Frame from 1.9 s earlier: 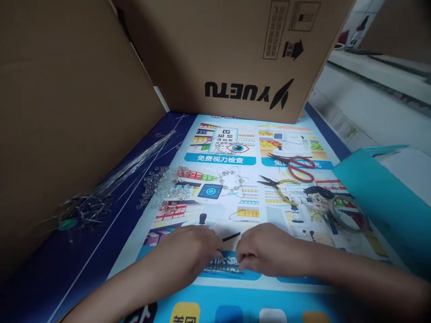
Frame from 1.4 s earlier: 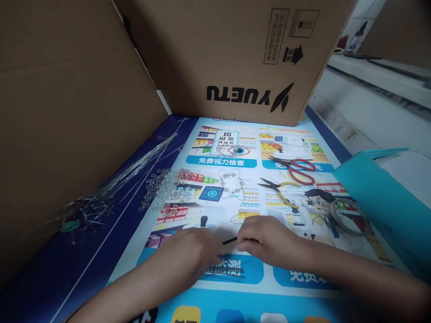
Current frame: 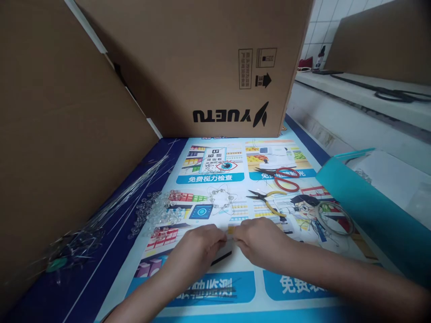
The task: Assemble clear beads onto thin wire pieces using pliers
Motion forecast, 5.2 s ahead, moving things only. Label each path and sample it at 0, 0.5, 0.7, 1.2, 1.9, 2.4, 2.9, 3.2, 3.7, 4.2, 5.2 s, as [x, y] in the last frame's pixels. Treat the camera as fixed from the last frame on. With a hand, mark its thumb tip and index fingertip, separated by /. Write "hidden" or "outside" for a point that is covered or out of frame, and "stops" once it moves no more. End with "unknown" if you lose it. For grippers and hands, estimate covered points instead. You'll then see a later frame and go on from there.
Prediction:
short thin silver wire: [230, 230] [227, 231] [226, 230] [226, 231] [219, 236] stops
left hand: [219, 240]/[224, 248] [225, 231]/[224, 235] [225, 229]/[225, 234] [226, 229]/[225, 235] [211, 239]/[211, 244] [205, 255]/[201, 262] [206, 272]/[206, 276] [205, 276]/[204, 283] [212, 289]/[209, 296] [208, 293]/[215, 299] [205, 295]/[200, 300]
right hand: [242, 241]/[242, 244] [229, 237]/[232, 237] [226, 234]/[230, 235] [227, 232]/[230, 233] [237, 288]/[240, 283] [237, 287]/[241, 279] [241, 287]/[241, 285] [244, 292]/[242, 291] [240, 288]/[240, 288] [247, 267]/[243, 272] [245, 284]/[242, 283]

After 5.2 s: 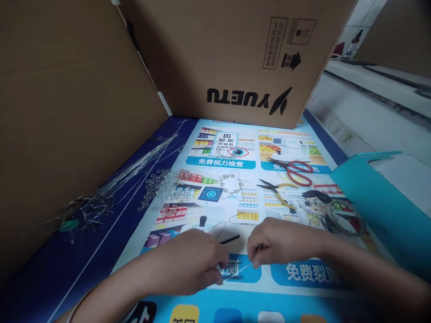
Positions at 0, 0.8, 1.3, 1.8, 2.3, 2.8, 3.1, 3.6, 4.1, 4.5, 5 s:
short thin silver wire: [239, 271] [240, 232] [241, 227] [239, 220] [239, 220] [237, 221] [222, 212] [223, 223] [224, 224] [224, 224] hidden
left hand: [217, 272]/[212, 276] [222, 240]/[224, 252] [221, 242]/[227, 249] [233, 223]/[231, 226] [239, 219]/[233, 224] [233, 217]/[230, 221] [217, 213]/[219, 214] [218, 217]/[220, 218] [217, 219]/[216, 225] [221, 224]/[220, 234] [229, 255]/[231, 264]
right hand: [258, 268]/[254, 267] [254, 247]/[257, 252] [254, 242]/[256, 248] [243, 228]/[245, 227] [242, 222]/[244, 222] [242, 218]/[242, 221] [234, 289]/[237, 261] [241, 283]/[237, 270] [246, 283]/[244, 274] [255, 282]/[257, 283] [260, 259]/[260, 260]

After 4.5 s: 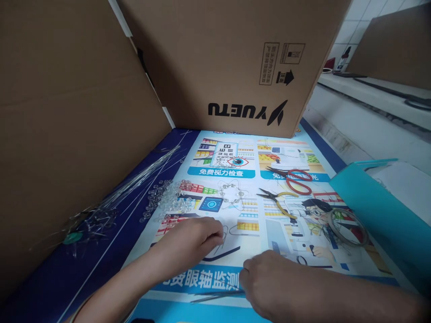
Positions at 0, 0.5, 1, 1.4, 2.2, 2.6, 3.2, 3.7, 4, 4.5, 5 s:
short thin silver wire: hidden [239, 267] [237, 247] [238, 235] [237, 232] [238, 232] [237, 233] [227, 236] [226, 236] stops
left hand: [221, 236]/[220, 246] [229, 267]/[230, 278] [225, 258]/[228, 266] [220, 256]/[225, 263] [236, 233]/[233, 235] [238, 230]/[234, 234] [236, 230]/[232, 234] [225, 231]/[228, 233] [225, 231]/[227, 233] [217, 243]/[211, 251] [223, 259]/[215, 270]
right hand: [256, 297]/[258, 298] [260, 271]/[260, 273] [250, 259]/[255, 267] [251, 254]/[254, 262] [240, 238]/[241, 237] [240, 236]/[240, 236] [239, 238]/[240, 238] [244, 304]/[242, 290] [251, 299]/[248, 292] [248, 313]/[252, 299] [257, 299]/[255, 293]

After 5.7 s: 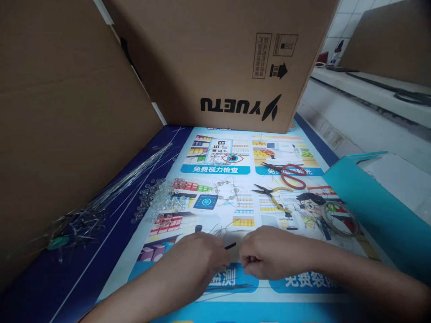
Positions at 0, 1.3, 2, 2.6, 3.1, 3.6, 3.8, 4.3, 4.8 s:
short thin silver wire: [234, 260] [232, 226] [230, 227] [212, 227] [211, 226] [214, 230] [214, 231] [212, 230] [209, 229]
left hand: [214, 264]/[216, 277] [229, 232]/[230, 235] [228, 229]/[227, 232] [207, 221]/[212, 222] [206, 221]/[210, 221] [214, 222]/[209, 219] [216, 223]/[209, 221] [219, 224]/[212, 221] [222, 281]/[223, 284]
right hand: [255, 267]/[256, 272] [236, 228]/[237, 231] [234, 228]/[234, 229] [253, 293]/[246, 284] [247, 291]/[246, 287] [247, 291]/[243, 283] [248, 291]/[242, 283] [244, 297]/[248, 287] [252, 299]/[254, 298]

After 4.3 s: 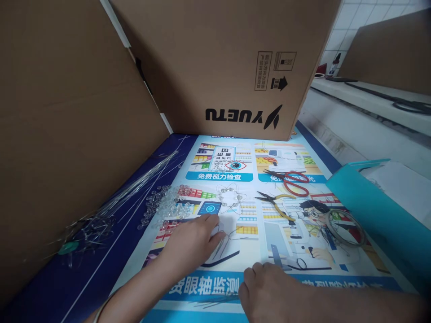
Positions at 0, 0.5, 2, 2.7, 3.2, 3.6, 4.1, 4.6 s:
short thin silver wire: hidden hidden [238, 244] [236, 236] [236, 238] [237, 237] [228, 220] [222, 214]
left hand: [222, 232]/[215, 229] [226, 290]/[227, 294] [220, 269]/[225, 273] [234, 238]/[233, 243] [238, 236]/[234, 242] [237, 236]/[241, 239] [222, 211]/[220, 220] [217, 205]/[217, 215]
right hand: [248, 309]/[252, 297] [256, 310]/[258, 309] [253, 267]/[258, 273] [238, 240]/[240, 238] [238, 239]/[241, 238] [239, 246]/[239, 244] [287, 212]/[278, 199] [280, 212]/[274, 201]

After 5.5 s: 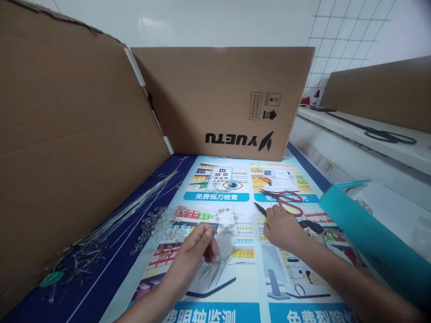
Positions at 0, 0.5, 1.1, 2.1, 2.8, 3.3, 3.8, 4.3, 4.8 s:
yellow-handled pliers: [269, 215] [267, 214] [240, 255] [239, 257] [243, 263] [244, 262] [250, 261] [249, 249] [241, 259]
short thin silver wire: [218, 237] [213, 240] [213, 244] [215, 250] [217, 252] [219, 253] [216, 260] [214, 248] [214, 253]
left hand: [213, 229]/[217, 235] [212, 227]/[214, 241] [216, 232]/[215, 245] [219, 235]/[218, 247] [221, 238]/[220, 249] [222, 242]/[222, 252] [221, 245]/[224, 257] [215, 235]/[214, 248] [219, 235]/[216, 252]
right hand: [267, 223]/[270, 216] [268, 218]/[267, 213] [250, 255]/[239, 247] [250, 259]/[238, 251] [246, 270]/[243, 266] [248, 270]/[258, 278] [253, 267]/[257, 274] [250, 255]/[243, 246] [252, 260]/[240, 250]

